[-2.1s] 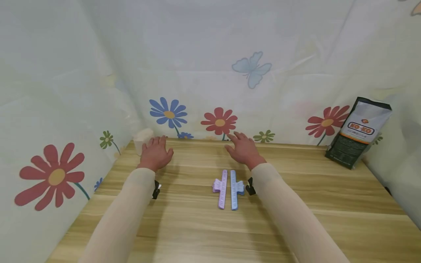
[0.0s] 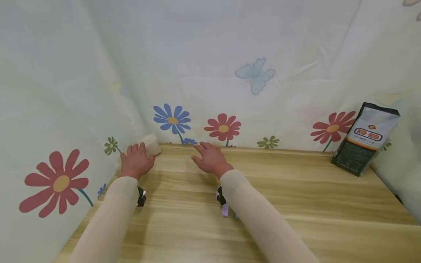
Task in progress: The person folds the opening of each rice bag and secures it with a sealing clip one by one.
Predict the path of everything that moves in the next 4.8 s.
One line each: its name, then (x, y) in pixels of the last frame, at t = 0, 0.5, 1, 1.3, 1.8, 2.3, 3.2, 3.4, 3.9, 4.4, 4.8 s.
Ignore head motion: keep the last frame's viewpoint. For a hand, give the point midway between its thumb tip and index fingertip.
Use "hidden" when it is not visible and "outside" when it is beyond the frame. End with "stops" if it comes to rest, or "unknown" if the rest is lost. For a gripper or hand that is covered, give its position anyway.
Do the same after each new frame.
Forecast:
small clear bag of rice: (151, 144) (151, 144) (151, 144) (151, 144) (151, 144) (151, 144) (153, 145) (156, 145) (165, 148) (176, 150) (187, 153)
left hand: (144, 148) (140, 146) (135, 142) (133, 139) (131, 135) (131, 130) (141, 138) (144, 140) (152, 140) (163, 139) (172, 138)
right hand: (190, 150) (183, 152) (175, 154) (174, 154) (171, 151) (168, 149) (164, 145) (165, 145) (172, 142) (180, 142) (189, 143)

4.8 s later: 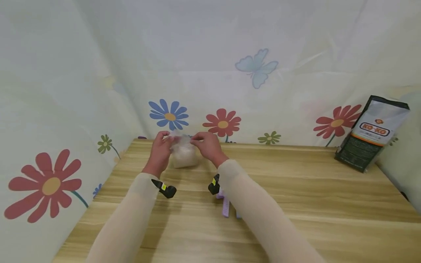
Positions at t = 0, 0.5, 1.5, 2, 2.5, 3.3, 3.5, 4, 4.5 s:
small clear bag of rice: (184, 153) (198, 153) (223, 154) (224, 155) stops
left hand: (169, 136) (184, 135) (211, 135) (212, 136) (212, 138) stops
right hand: (187, 140) (203, 141) (227, 143) stops

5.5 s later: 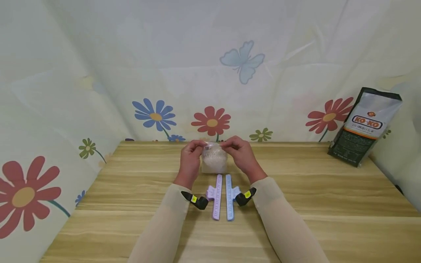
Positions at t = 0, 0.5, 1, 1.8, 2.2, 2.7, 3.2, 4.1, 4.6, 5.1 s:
small clear bag of rice: (214, 159) (214, 159) (215, 159) (213, 158) (211, 158) (210, 157) (207, 155) stops
blue sealing clip: (230, 196) (230, 196) (230, 196) (230, 196) (230, 196) (230, 196) (230, 196) (229, 196) (239, 191) (241, 177)
right hand: (218, 146) (218, 146) (217, 144) (216, 146) (216, 146) (218, 145) (224, 152) (232, 187) (234, 181) (236, 170)

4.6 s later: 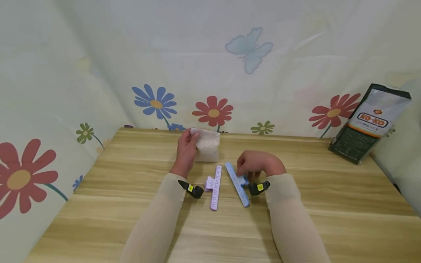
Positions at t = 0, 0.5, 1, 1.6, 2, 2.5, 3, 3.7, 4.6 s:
blue sealing clip: (238, 184) (241, 170) (241, 149) (239, 138) (239, 139) (233, 139) (227, 138) (221, 137) (214, 135)
right hand: (234, 174) (236, 163) (236, 142) (239, 138) (239, 137) (233, 136) (228, 135) (221, 133) (214, 131)

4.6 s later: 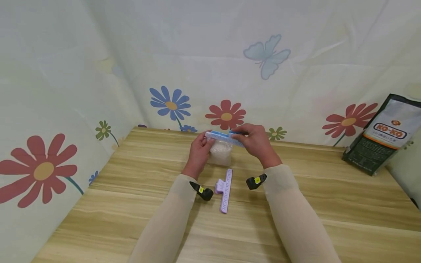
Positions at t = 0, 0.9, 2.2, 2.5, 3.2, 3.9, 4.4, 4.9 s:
blue sealing clip: (227, 138) (223, 137) (218, 136) (216, 136) (215, 136) (218, 136) stops
right hand: (227, 134) (223, 133) (218, 132) (216, 132) (216, 133) (222, 125) (234, 129) (226, 143)

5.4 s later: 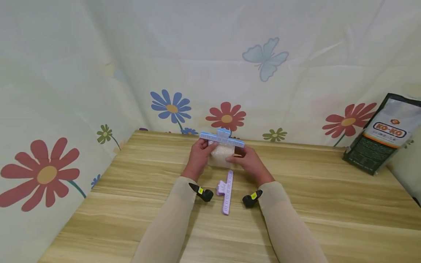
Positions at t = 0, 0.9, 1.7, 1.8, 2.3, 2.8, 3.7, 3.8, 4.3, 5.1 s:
small clear bag of rice: (222, 155) (221, 154) (219, 152) (218, 152) (211, 153) (205, 158) (202, 160) stops
blue sealing clip: (222, 138) (222, 137) (221, 133) (220, 133) (214, 132) (211, 139) (207, 144) stops
left hand: (212, 139) (212, 149) (209, 146) (209, 145) (203, 143) (198, 146) (196, 151) stops
right hand: (223, 150) (223, 151) (220, 148) (219, 148) (213, 148) (210, 152) (209, 157) stops

